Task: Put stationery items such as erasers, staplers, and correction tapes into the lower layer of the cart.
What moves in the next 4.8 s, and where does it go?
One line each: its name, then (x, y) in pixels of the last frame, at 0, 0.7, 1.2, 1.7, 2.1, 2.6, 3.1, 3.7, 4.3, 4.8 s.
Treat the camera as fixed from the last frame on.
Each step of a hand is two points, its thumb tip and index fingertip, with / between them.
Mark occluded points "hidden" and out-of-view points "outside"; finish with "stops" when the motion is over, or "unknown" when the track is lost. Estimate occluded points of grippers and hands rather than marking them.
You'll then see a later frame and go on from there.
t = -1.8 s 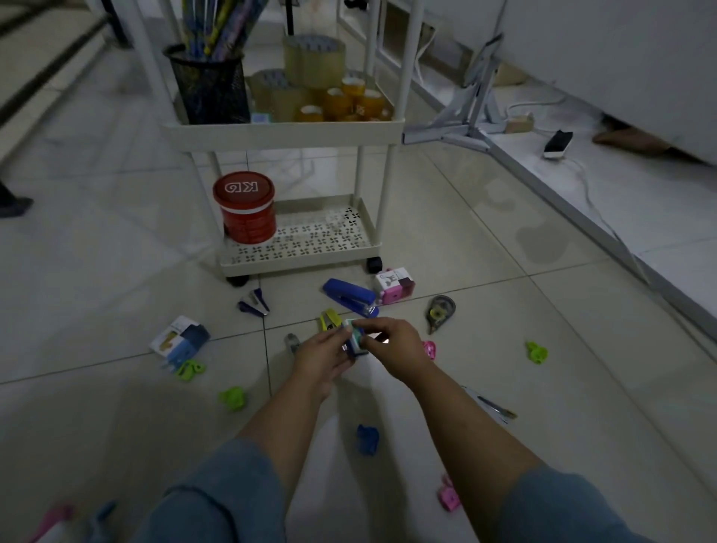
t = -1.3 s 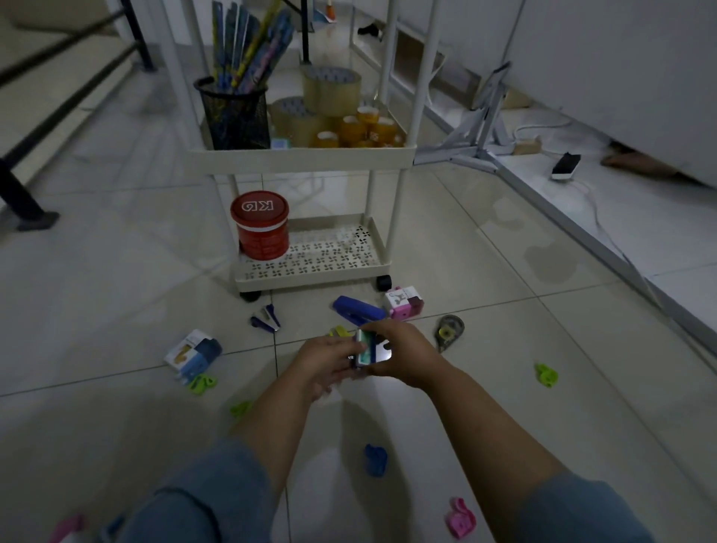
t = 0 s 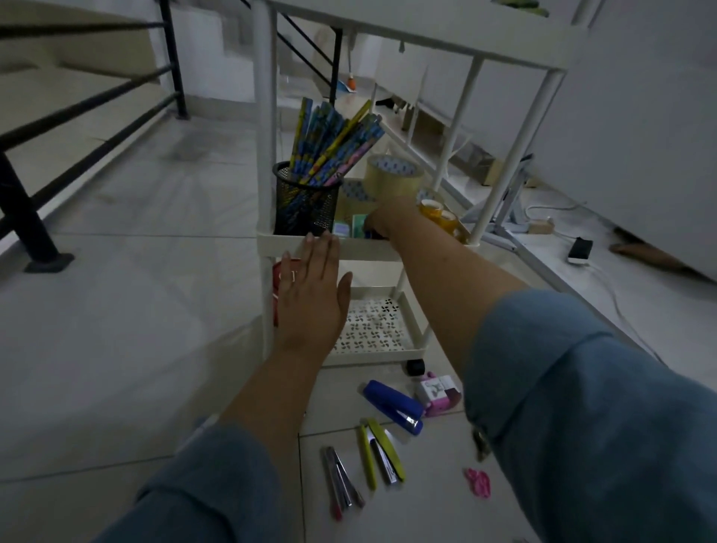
large blue stapler: (393, 405) (393, 405) (394, 403) (391, 398) (384, 313) (394, 309) (400, 301) (406, 314) stops
yellow-green stapler: (381, 452) (381, 452) (381, 452) (381, 452) (381, 452) (381, 452) (381, 452) (391, 449) (390, 350) (397, 308)
left hand: (344, 273)/(330, 247) (346, 271)/(331, 242) (368, 421)/(358, 387) (367, 400)/(351, 367) (345, 364)/(345, 338) (347, 371)/(336, 368) (345, 380)/(335, 369) (399, 436)/(371, 420) (392, 344)/(385, 344) (395, 300)/(398, 320)
right hand: (375, 207)/(374, 215) (373, 239)/(369, 238) (414, 402)/(406, 389) (411, 403)/(403, 387) (396, 316)/(389, 313) (398, 321)/(396, 318) (400, 319)/(404, 303) (413, 451)/(405, 437) (389, 448)/(385, 425) (384, 457)/(384, 424)

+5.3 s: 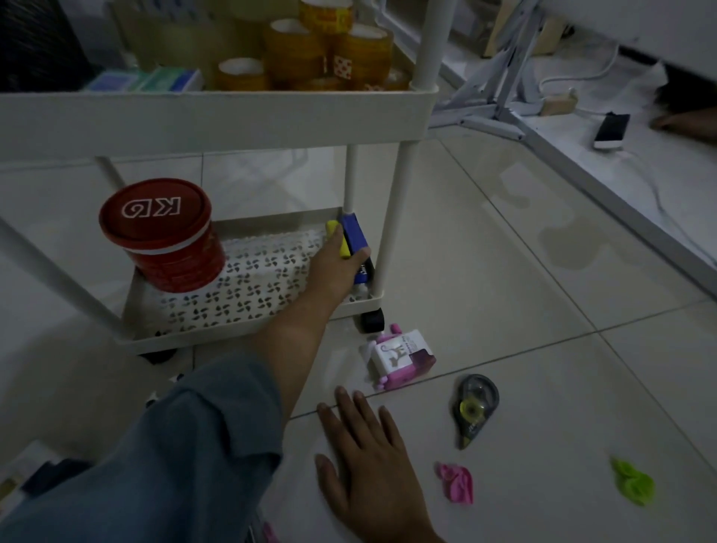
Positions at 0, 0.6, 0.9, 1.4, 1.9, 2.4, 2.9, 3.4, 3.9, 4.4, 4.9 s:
gray correction tape with yellow wheel: (474, 408) (474, 408) (474, 408) (474, 408) (464, 419) (319, 514) outside outside outside (236, 535) (263, 530)
left hand: (366, 246)/(338, 222) (353, 229)/(323, 221) (336, 269)/(318, 244) (325, 509)/(320, 458) outside/(311, 486) outside/(192, 539) outside outside outside outside (244, 523)/(266, 488)
right hand: (319, 461)/(324, 408) (318, 461)/(323, 408) (319, 454)/(322, 403) (426, 419)/(415, 394) (453, 424)/(457, 381) (299, 480)/(332, 485) (188, 540)/(222, 532) (237, 518)/(266, 504) (260, 517)/(277, 500) (260, 517)/(261, 475) (269, 513)/(264, 467)

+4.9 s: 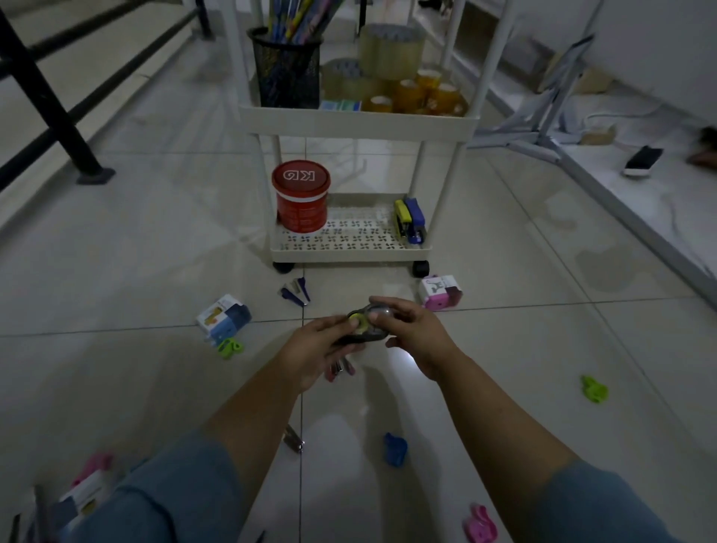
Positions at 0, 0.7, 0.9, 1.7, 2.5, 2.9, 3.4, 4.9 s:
gray correction tape with yellow wheel: (366, 321) (396, 228) (404, 236) stops
green correction tape: (361, 337) (393, 235) (400, 241) hidden hidden hidden hidden hidden
small orange scissors: hidden hidden hidden hidden outside (271, 302) (420, 53) (392, 95)
left hand: (355, 322)/(361, 320) (395, 223)/(381, 234) (398, 235)/(388, 240) (340, 270)/(338, 262) outside (253, 284)/(253, 287) (370, 88)/(358, 64) (368, 127)/(359, 93)
right hand: (370, 315)/(367, 298) (379, 335)/(381, 333) (377, 338)/(382, 334) (380, 339)/(384, 333) (290, 386)/(287, 379) (269, 288)/(258, 290) (419, 60)/(409, 53) (379, 101)/(379, 98)

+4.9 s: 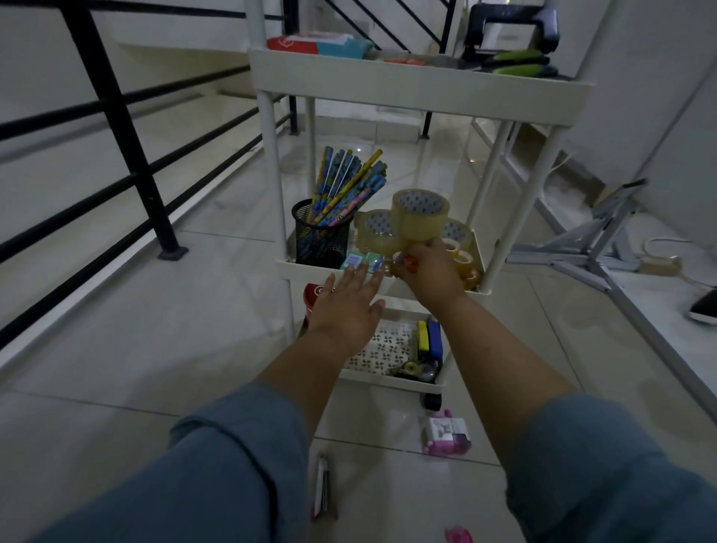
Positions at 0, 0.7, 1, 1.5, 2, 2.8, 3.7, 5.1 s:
small orange scissors: (409, 263) hidden hidden hidden (430, 276) stops
small silver and pink stapler: outside outside outside outside outside outside (161, 449) (271, 399)
blue and white crank pencil sharpener: outside outside outside outside outside outside (250, 437) (311, 342)
left hand: (381, 293)/(379, 259) (381, 295)/(379, 260) (381, 295)/(380, 260) (380, 296)/(380, 260) (274, 406)/(272, 374) outside (163, 450)/(161, 446) (272, 399)/(274, 397)
right hand: (398, 264)/(400, 258) (403, 262)/(406, 257) (411, 263)/(411, 261) (409, 278)/(411, 280) (309, 383)/(300, 370) outside (228, 467)/(253, 422) (317, 337)/(319, 345)

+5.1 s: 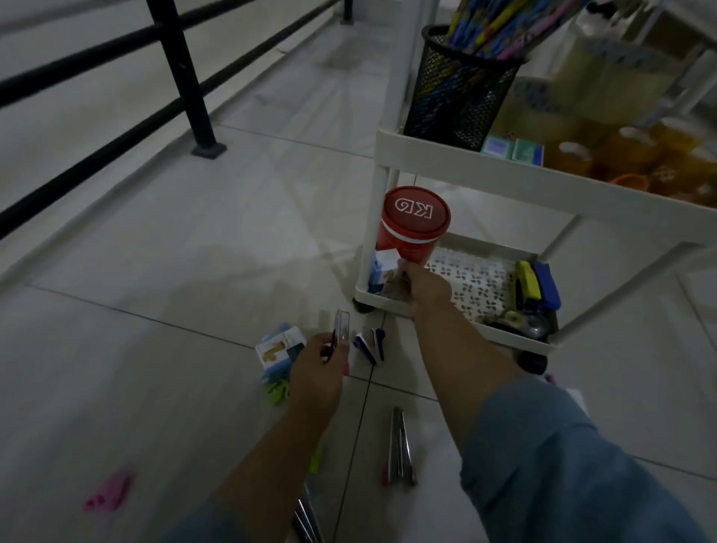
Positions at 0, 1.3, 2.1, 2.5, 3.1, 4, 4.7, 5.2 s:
small silver and pink stapler: (338, 336) (349, 344) (367, 352) (435, 358) (508, 282) (518, 275) stops
small silver and pink stapler: (399, 448) (399, 448) (399, 448) (399, 448) (399, 448) hidden (399, 442) (476, 387)
left hand: (342, 336)/(343, 334) (351, 344)/(356, 352) (367, 350)/(372, 352) (427, 364)/(437, 377) (502, 278)/(506, 292) (520, 275)/(507, 281) (413, 329)/(413, 322) (424, 387)/(420, 363)
right hand: (394, 265)/(399, 276) (386, 284)/(398, 266) (433, 314)/(440, 296) (457, 448)/(454, 412) (453, 452)/(454, 411) (455, 450)/(454, 409) (391, 448)/(409, 406) (479, 384)/(469, 381)

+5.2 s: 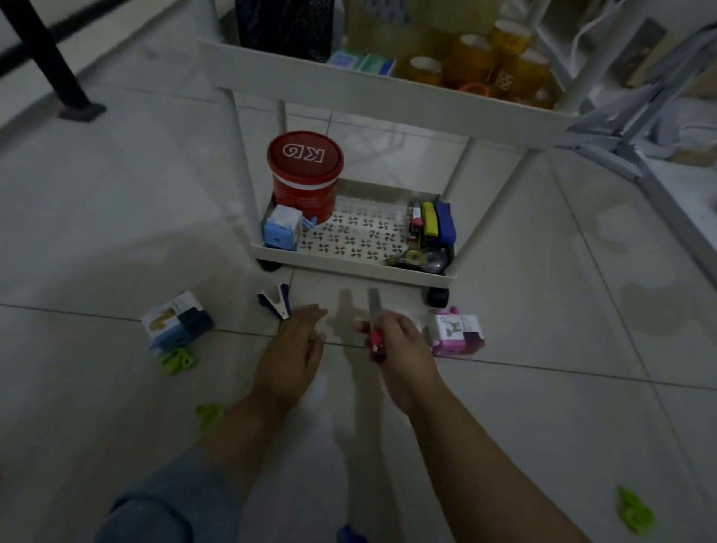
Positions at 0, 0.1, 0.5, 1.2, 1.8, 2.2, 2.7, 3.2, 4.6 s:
small silver and pink stapler: (375, 325) (386, 293) (396, 218) (393, 218) (402, 204) (402, 216) stops
dark blue staple remover: (276, 302) (276, 302) (276, 302) (276, 302) (276, 302) (276, 302) (278, 301) (371, 233) (406, 254)
left hand: (325, 332)/(325, 311) (335, 339)/(332, 317) (332, 345)/(327, 315) (334, 345)/(330, 315) (335, 344)/(328, 314) (333, 341)/(331, 314) (291, 308)/(267, 284) (373, 249)/(363, 215) (326, 350)/(327, 336)
right hand: (374, 320)/(366, 319) (386, 287)/(384, 286) (401, 222)/(400, 223) (404, 220)/(404, 206) (404, 222)/(407, 210) (385, 236)/(388, 221) (358, 362)/(363, 330) (357, 376)/(365, 341) (369, 388)/(372, 376)

